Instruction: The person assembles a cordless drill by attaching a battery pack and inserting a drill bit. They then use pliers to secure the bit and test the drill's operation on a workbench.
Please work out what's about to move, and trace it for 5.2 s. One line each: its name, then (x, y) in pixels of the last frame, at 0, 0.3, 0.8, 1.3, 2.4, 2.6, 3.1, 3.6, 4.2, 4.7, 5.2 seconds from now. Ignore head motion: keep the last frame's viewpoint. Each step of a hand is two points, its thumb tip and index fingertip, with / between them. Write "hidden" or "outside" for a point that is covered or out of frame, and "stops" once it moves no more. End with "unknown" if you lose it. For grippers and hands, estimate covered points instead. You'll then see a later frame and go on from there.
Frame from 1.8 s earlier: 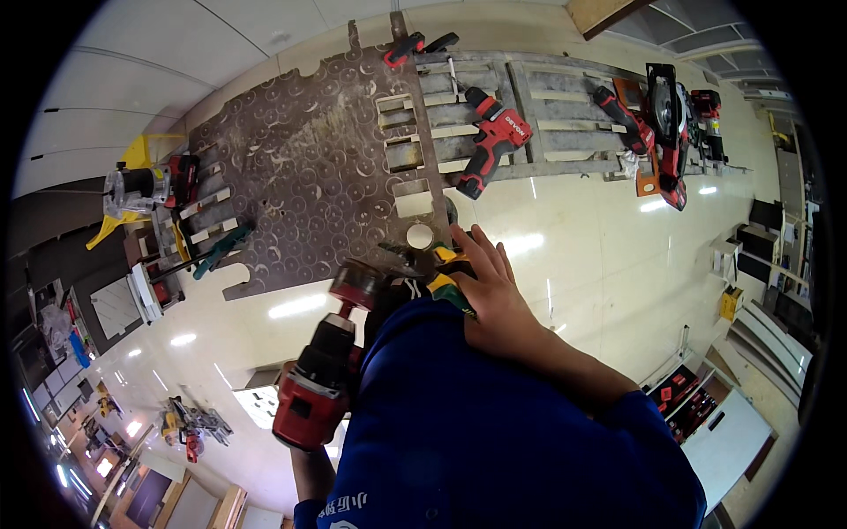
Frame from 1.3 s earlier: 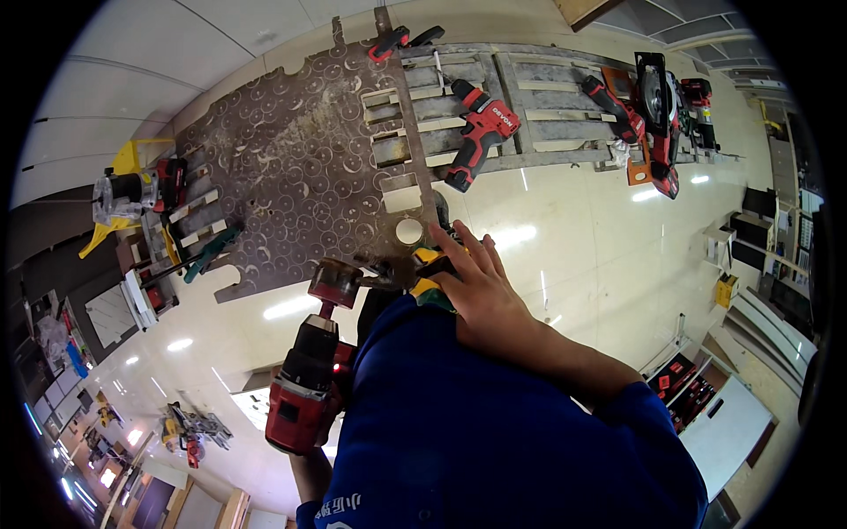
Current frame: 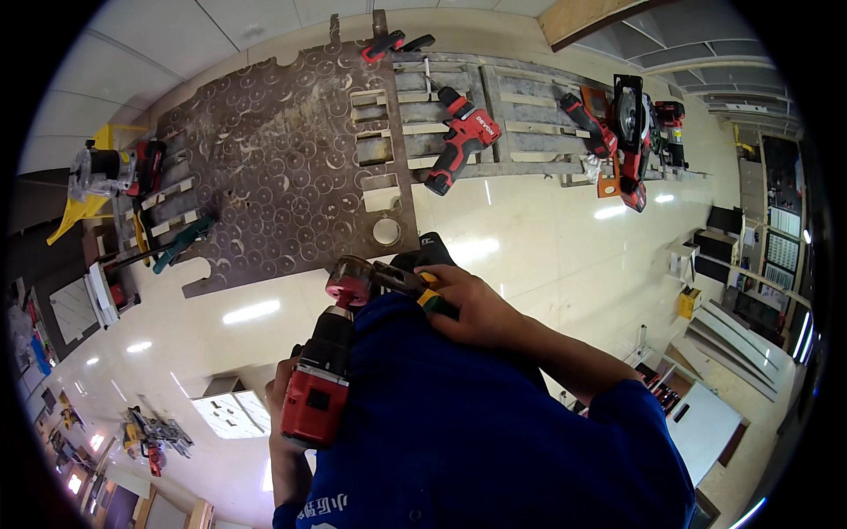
red cordless drill with hole saw: (323, 370) (325, 370) (322, 363) (327, 356) (338, 353) (339, 353) (365, 363) (335, 357) (340, 356) stops
large pliers with yellow-green handles: (416, 287) (416, 288) (447, 243) (427, 268) (424, 272) (424, 272) (419, 266) (419, 269) stops
left hand: (332, 386)/(308, 357) (339, 394)/(313, 359) (340, 396)/(320, 365) (342, 394)/(318, 354) (349, 393)/(328, 352) (349, 394)/(328, 352) (362, 401)/(345, 355) (347, 390)/(324, 355) (346, 391)/(332, 354) (349, 398)/(332, 355) (350, 401)/(335, 360)
right hand: (434, 315)/(429, 300) (420, 324)/(428, 305) (445, 278)/(467, 266) (420, 295)/(445, 292) (420, 294)/(442, 294) (420, 295)/(442, 295) (411, 286)/(430, 285) (412, 297)/(437, 294) stops

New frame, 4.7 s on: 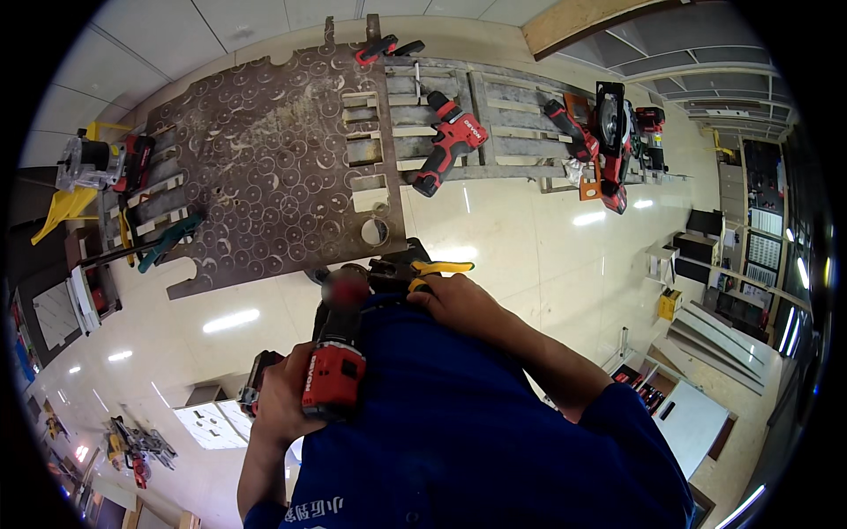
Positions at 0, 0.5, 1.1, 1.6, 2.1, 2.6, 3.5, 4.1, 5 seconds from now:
red cordless drill with hole saw: (336, 357) (338, 358) (294, 368) (256, 417) (287, 432) (310, 427) (307, 417) (322, 433) (313, 412)
large pliers with yellow-green handles: (413, 274) (412, 271) (410, 256) (382, 262) (396, 297) (412, 295) (411, 292) (435, 248) (422, 292)
left hand: (342, 398)/(324, 354) (344, 401)/(327, 359) (310, 382)/(288, 354) (287, 403)/(274, 399) (286, 414)/(280, 421) (314, 422)/(300, 424) (311, 421)/(290, 400) (312, 429)/(300, 414) (312, 419)/(298, 398)
right hand: (410, 296)/(429, 295) (407, 294)/(428, 294) (413, 278)/(423, 279) (388, 311)/(401, 292) (406, 351)/(415, 315) (412, 345)/(426, 315) (416, 335)/(433, 316) (427, 280)/(438, 280) (430, 330)/(445, 308)

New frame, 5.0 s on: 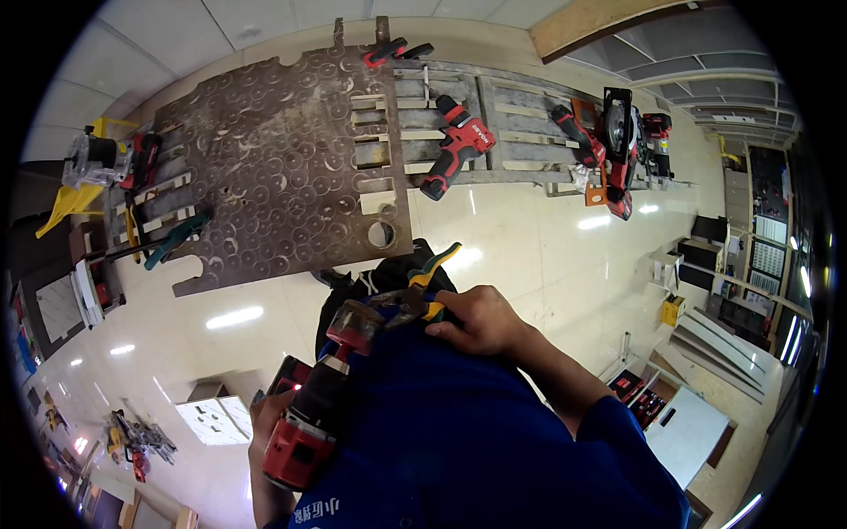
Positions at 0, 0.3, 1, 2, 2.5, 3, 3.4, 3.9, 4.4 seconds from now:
red cordless drill with hole saw: (312, 410) (315, 415) (322, 413) (316, 406) (211, 396) (156, 405) (166, 411) (170, 434) (165, 431)
large pliers with yellow-green handles: (421, 296) (425, 303) (451, 254) (399, 254) (414, 220) (370, 168) (367, 168) (351, 176) (351, 176)
left hand: (311, 417)/(297, 396) (312, 424)/(301, 401) (321, 417)/(308, 393) (316, 411)/(302, 391) (241, 428)/(243, 375) (186, 439)/(157, 378) (198, 442)/(169, 385) (202, 456)/(185, 414) (182, 442)/(167, 408)
right hand: (428, 334)/(444, 312) (438, 338)/(445, 311) (444, 296)/(457, 289) (404, 325)/(386, 285) (418, 248)/(420, 229) (383, 190)/(378, 169) (369, 192)/(366, 174) (371, 208)/(361, 187) (363, 241)/(351, 224)

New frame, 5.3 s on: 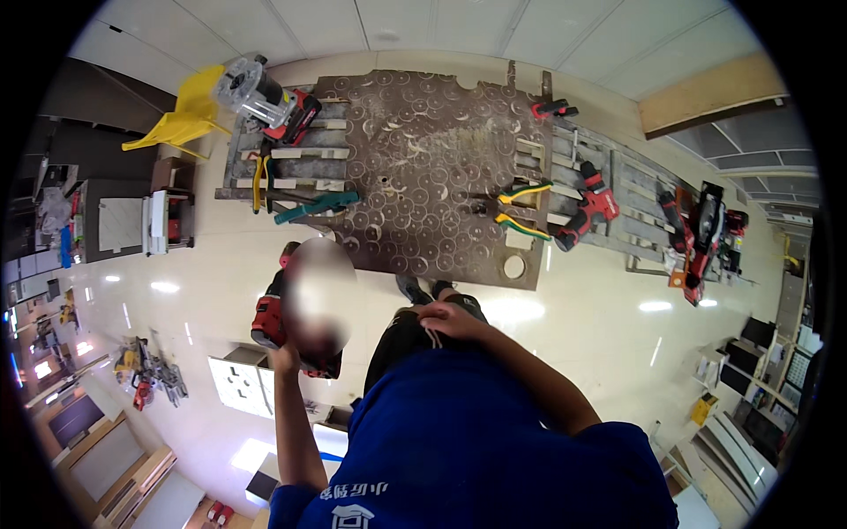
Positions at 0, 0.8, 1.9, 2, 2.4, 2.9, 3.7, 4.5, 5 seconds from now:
red cordless drill with hole saw: (281, 315) (285, 292) (286, 364) (287, 368) (290, 376) (298, 387) (302, 385) (300, 391) (304, 397)
left hand: (292, 320)/(294, 311) (293, 308)/(294, 296) (291, 360)/(285, 346) (286, 367)/(279, 345) (294, 382)/(285, 357) (301, 398)/(293, 366) (302, 388)/(300, 362) (299, 394)/(296, 366) (301, 396)/(299, 373)
right hand: (423, 324)/(418, 316) (371, 256)/(355, 268) (343, 272)/(358, 300) (332, 289)/(361, 309) (345, 292)/(373, 314) (356, 297)/(385, 323) (392, 314)/(400, 331) (396, 348)/(399, 321) (413, 352)/(394, 324)

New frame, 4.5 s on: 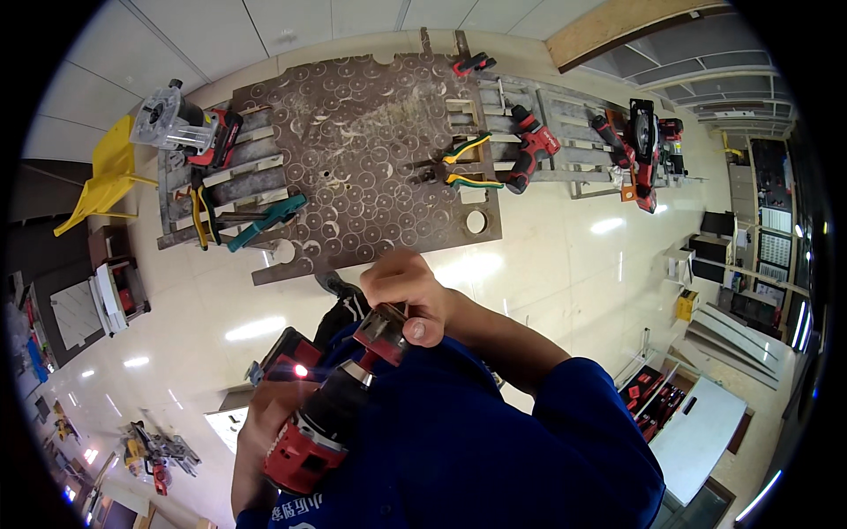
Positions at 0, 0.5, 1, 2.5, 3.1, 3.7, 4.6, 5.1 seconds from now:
red cordless drill with hole saw: (324, 415) (331, 420) (318, 416) (340, 416) (215, 385) (197, 443) (248, 441) (356, 442)
left hand: (320, 419)/(307, 391) (323, 420)/(313, 397) (315, 424)/(315, 389) (331, 419)/(320, 391) (248, 424)/(234, 380) (223, 476)/(215, 426) (278, 451)/(234, 409) (349, 417)/(314, 392)
right hand: (409, 334)/(395, 308) (427, 331)/(391, 312) (455, 334)/(396, 294) (457, 228)/(438, 264) (438, 275)/(435, 267) (366, 260)/(284, 319) (417, 282)/(337, 380) (476, 330)/(454, 327)

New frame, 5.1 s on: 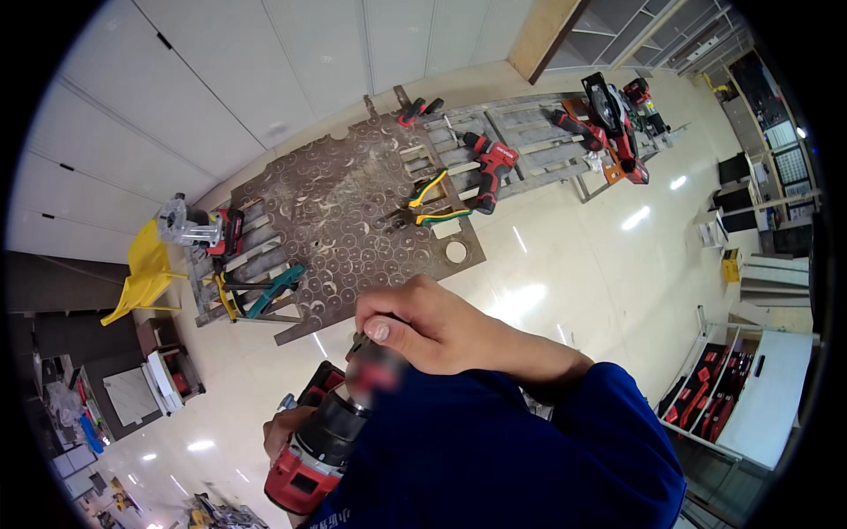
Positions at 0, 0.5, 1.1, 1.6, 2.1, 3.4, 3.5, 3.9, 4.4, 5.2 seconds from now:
red cordless drill with hole saw: (324, 439) (327, 435) (332, 434) (345, 428) (333, 421) (355, 423) (361, 426) (357, 425) (307, 395) (337, 426)
left hand: (341, 433)/(308, 411) (341, 432)/(319, 415) (328, 439)/(321, 413) (328, 432)/(329, 407) (331, 428)/(328, 401) (333, 411)/(349, 397) (333, 410)/(350, 397) (328, 406)/(345, 395) (312, 420)/(312, 384) (329, 439)/(328, 406)
right hand: (369, 323)/(374, 330) (398, 330)/(388, 332) (385, 330)/(383, 342) (399, 329)/(400, 347) (404, 322)/(402, 336) (424, 332)/(424, 356) (423, 334)/(425, 361) (421, 337)/(427, 365) (398, 333)/(371, 307) (410, 332)/(397, 336)

